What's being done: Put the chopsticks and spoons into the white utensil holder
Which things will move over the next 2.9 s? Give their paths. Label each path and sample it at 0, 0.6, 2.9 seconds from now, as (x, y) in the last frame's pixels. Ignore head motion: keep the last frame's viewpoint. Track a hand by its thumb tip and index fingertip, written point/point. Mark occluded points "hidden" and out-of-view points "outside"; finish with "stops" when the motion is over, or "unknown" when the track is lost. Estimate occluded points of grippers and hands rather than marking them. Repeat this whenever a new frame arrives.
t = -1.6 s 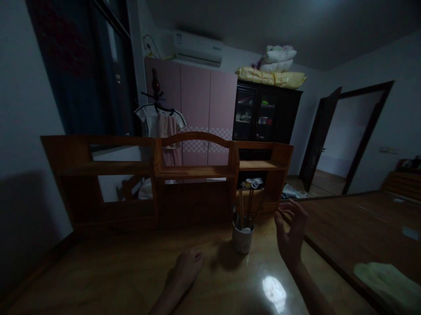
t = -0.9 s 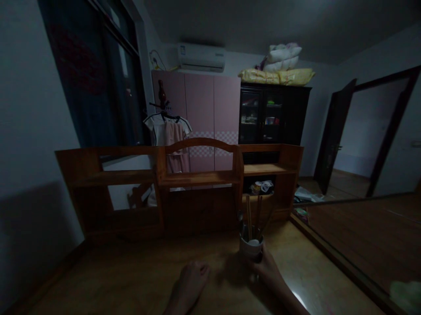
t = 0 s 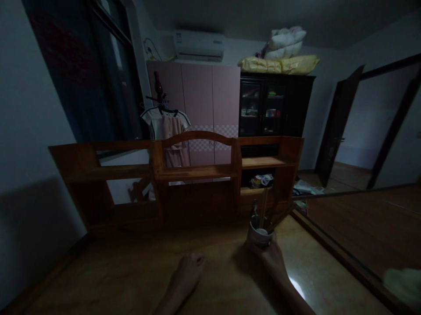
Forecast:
white perforated utensil holder: (260, 236) (255, 241) (208, 246)
bunch of chopsticks and spoons: (264, 213) (260, 215) (191, 226)
left hand: (202, 258)/(200, 269) (203, 251)/(204, 257) (194, 243)/(198, 237)
right hand: (256, 244)/(261, 231) (252, 245)/(259, 234) (209, 259)/(217, 232)

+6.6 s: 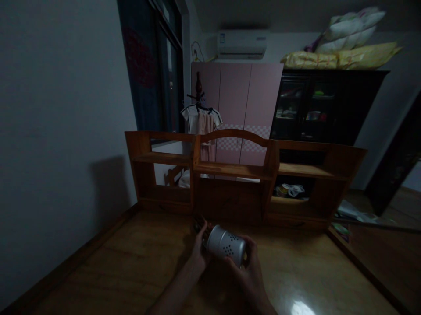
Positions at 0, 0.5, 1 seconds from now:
left hand: (209, 223)/(212, 226) (209, 225)/(212, 231) (203, 218)/(201, 234)

